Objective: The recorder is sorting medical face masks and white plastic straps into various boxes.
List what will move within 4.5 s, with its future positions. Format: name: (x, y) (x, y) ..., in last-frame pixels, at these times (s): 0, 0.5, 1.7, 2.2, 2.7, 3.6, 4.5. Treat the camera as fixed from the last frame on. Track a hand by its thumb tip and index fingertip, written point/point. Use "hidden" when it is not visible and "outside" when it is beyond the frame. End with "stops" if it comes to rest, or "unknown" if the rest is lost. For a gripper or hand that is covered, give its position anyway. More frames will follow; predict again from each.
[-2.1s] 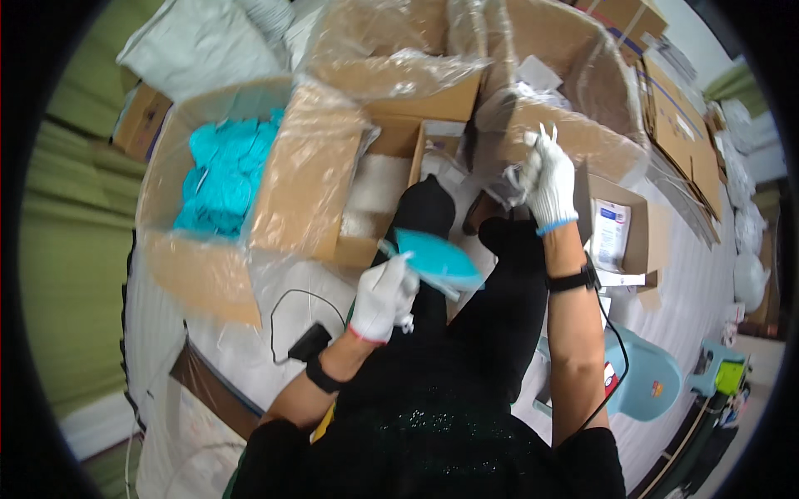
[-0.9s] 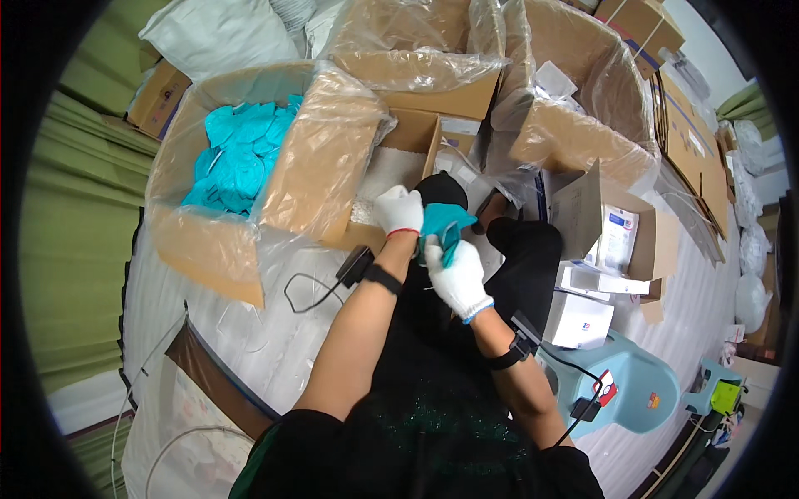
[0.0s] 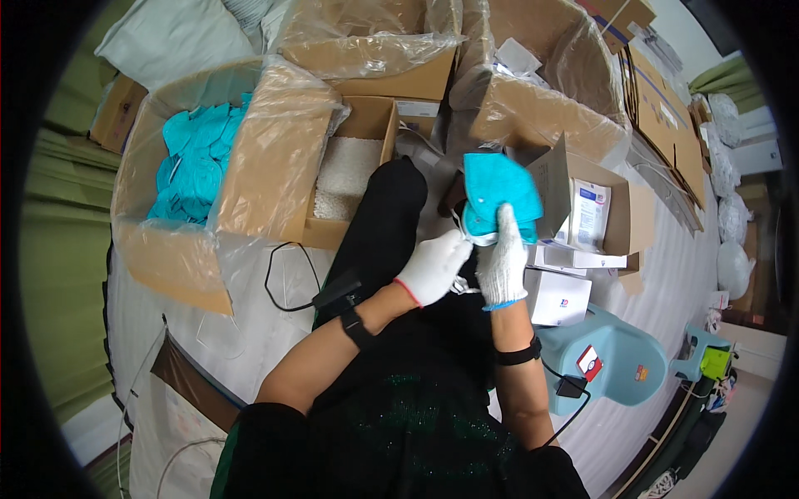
teal folded face masks: (501, 195) outside hidden hidden hidden hidden hidden
bunch of white straps: (464, 256) (398, 252) (444, 253) (432, 257) (422, 249) (430, 225) (395, 227)
left hand: (469, 247)/(463, 249) (389, 227)/(398, 240) (445, 212)/(452, 234) (443, 207)/(444, 226) (421, 201)/(427, 211) (367, 173)/(376, 179) (346, 194)/(348, 204)
right hand: (506, 207)/(500, 197) (416, 74)/(432, 47) (495, 236)/(452, 238) (453, 278)/(441, 273) (430, 262)/(427, 266) (476, 247)/(475, 265) (381, 248)/(393, 240)

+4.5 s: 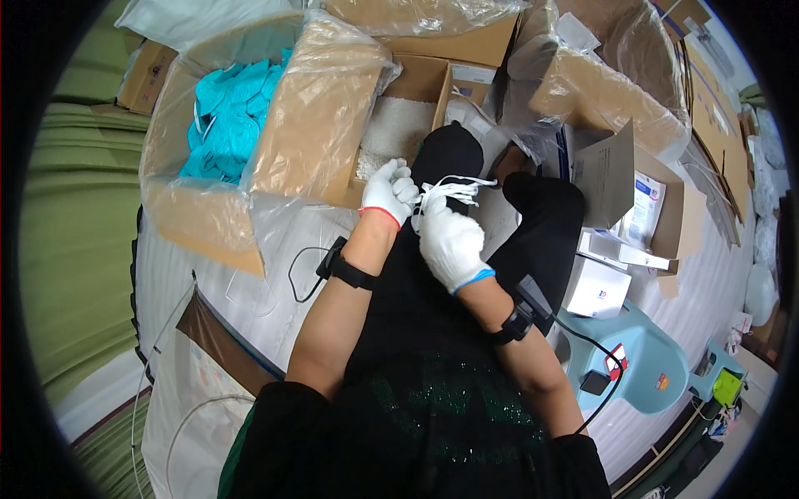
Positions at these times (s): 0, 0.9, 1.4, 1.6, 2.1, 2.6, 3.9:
bunch of white straps: (443, 195) (500, 220) (487, 305) (512, 308) (467, 252) (441, 214) (397, 184)
left hand: (393, 157)/(395, 167) (516, 278)/(539, 242) (481, 306)/(481, 300) (508, 328)/(487, 317) (478, 239)/(461, 240) (443, 196)/(446, 168) (451, 189)/(437, 201)
right hand: (427, 216)/(440, 209) (495, 273)/(490, 259) (494, 307)/(494, 311) (515, 308)/(519, 319) (493, 240)/(489, 260) (448, 219)/(449, 228) (447, 223)/(449, 243)

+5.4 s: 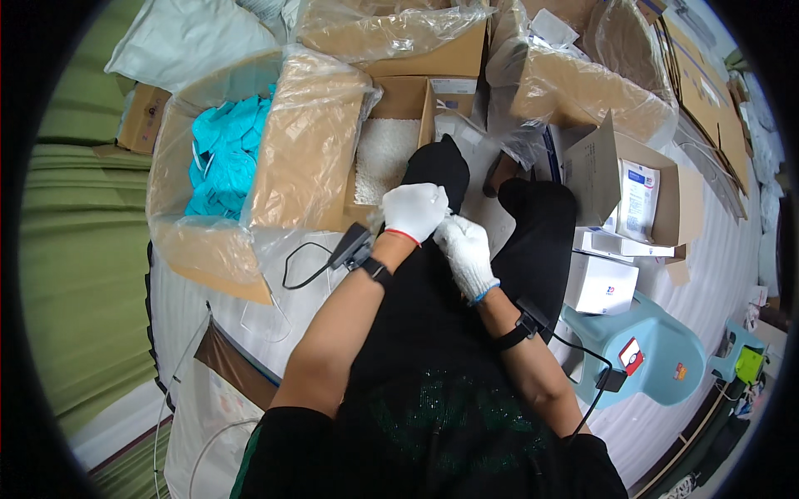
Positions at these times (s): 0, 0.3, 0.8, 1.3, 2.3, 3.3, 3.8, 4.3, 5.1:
bunch of white straps: (444, 218) (438, 227) (431, 203) (404, 205) outside hidden hidden hidden hidden
white and blue plastic mask packet: (638, 201) (638, 201) (638, 201) (638, 201) (638, 201) (631, 202) (629, 202) (637, 197) (686, 193)
left hand: (445, 188)/(431, 205) (451, 200)/(441, 212) (432, 186)/(424, 194) (397, 194)/(408, 205) outside (451, 177)/(449, 157) (448, 169)/(446, 153) (452, 172)/(448, 160) (475, 177)/(468, 157)
right hand: (442, 222)/(437, 237) (453, 252)/(451, 267) (488, 305)/(486, 320) (501, 125)/(450, 126) (462, 265)/(450, 266) (630, 178)/(652, 186) (622, 183)/(641, 193) (610, 204)/(614, 187) (709, 214)/(703, 207)

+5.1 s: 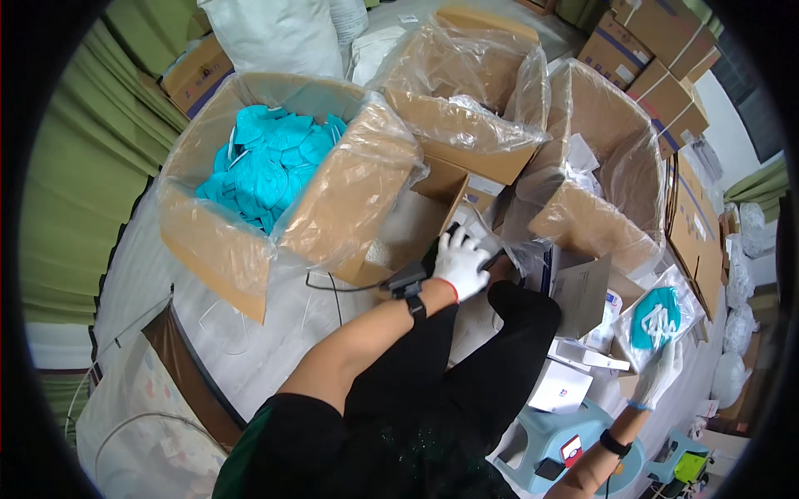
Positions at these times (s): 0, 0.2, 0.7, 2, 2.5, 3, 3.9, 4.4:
white and blue plastic mask packet: (657, 319) (603, 320) (484, 364) (470, 387) (484, 380) (497, 369) (509, 358) (534, 319)
teal folded face mask: (654, 317) (598, 323) hidden hidden hidden hidden (498, 337) (519, 320)
white elastic mask straps: (658, 324) (597, 329) hidden hidden hidden hidden hidden hidden
left hand: (491, 272)/(490, 254) (571, 325)/(565, 278) (523, 337)/(512, 333) (504, 367)/(494, 358) (499, 383)/(499, 378) (510, 348)/(512, 336) (504, 357)/(500, 356) (489, 292)/(477, 300)
right hand: (672, 338)/(668, 332) (613, 344)/(615, 335) (547, 343)/(556, 329) (515, 360)/(517, 362) (507, 345)/(505, 354) (523, 348)/(516, 349) (516, 290)/(512, 299) (479, 342)/(489, 323)

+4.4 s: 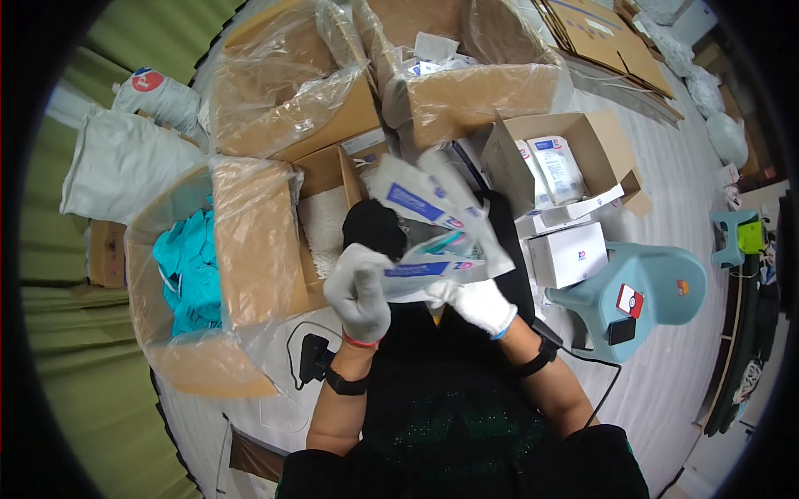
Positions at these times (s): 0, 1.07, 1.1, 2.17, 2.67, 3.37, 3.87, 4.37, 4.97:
white and blue plastic mask packet: (439, 237) (432, 258) (430, 257) (416, 284) (426, 193) (396, 54) hidden hidden hidden
teal folded face mask: (442, 243) (222, 283) (236, 295) (379, 363) (260, 326) (312, 312) (347, 272) (402, 178) (365, 211)
teal folded face mask: hidden (448, 271) (447, 272) (426, 305) (226, 243) (356, 185) (354, 253) (443, 158) (404, 195)
white elastic mask straps: hidden hidden hidden (334, 354) (270, 190) (324, 268) (375, 246) (424, 225) (417, 250)
left hand: (362, 253)/(371, 262) (204, 258)/(215, 236) (208, 262)/(221, 237) (418, 311)/(424, 295) (205, 275)/(216, 272) (265, 238)/(293, 224) (292, 223)/(330, 212) (394, 228)/(391, 217) (396, 229)/(384, 206)
right hand: (434, 285)/(433, 261) (459, 290)/(452, 274) (457, 289)/(449, 273) (448, 299)/(452, 294) (464, 225)/(466, 224) (388, 188)/(386, 182) (381, 273)/(366, 251) (455, 185)/(448, 179) (435, 200)/(428, 190)

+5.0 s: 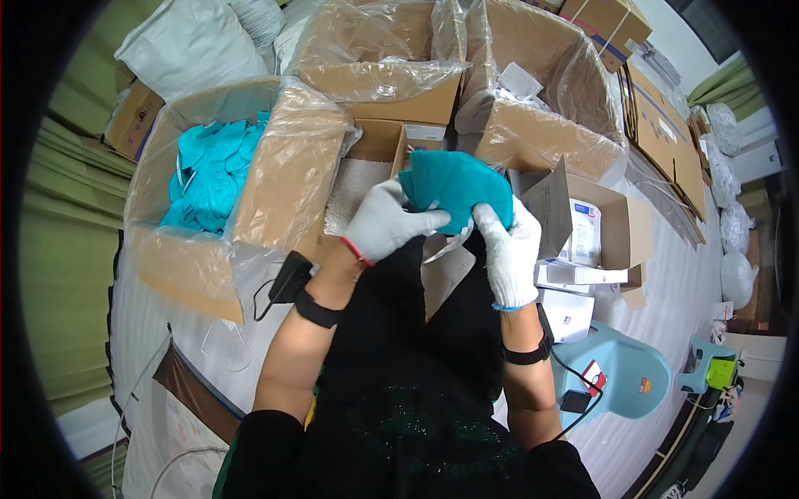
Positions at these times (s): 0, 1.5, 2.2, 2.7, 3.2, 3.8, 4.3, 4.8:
teal folded face mask: (418, 187) (410, 225) (399, 210) (424, 208) (439, 217) (462, 209) (422, 205) (397, 240)
teal folded face mask: (459, 190) (410, 225) (399, 210) (424, 208) (439, 217) (462, 209) (422, 205) (397, 240)
white elastic mask straps: (449, 242) (371, 254) (418, 313) (478, 276) (454, 272) (487, 269) (402, 270) (416, 295)
left hand: (439, 215)/(435, 191) (424, 212)/(400, 216) (406, 185)/(388, 198) (396, 178)/(410, 197) (442, 254)/(455, 248) (422, 218)/(431, 182) (382, 175)/(393, 185) (386, 202)/(381, 219)
right hand: (486, 205)/(481, 194) (366, 279)/(371, 274) (410, 302)/(416, 317) (468, 260)/(467, 258) (466, 234)/(461, 226) (492, 220)/(495, 226) (399, 239)/(396, 241) (410, 295)/(411, 310)

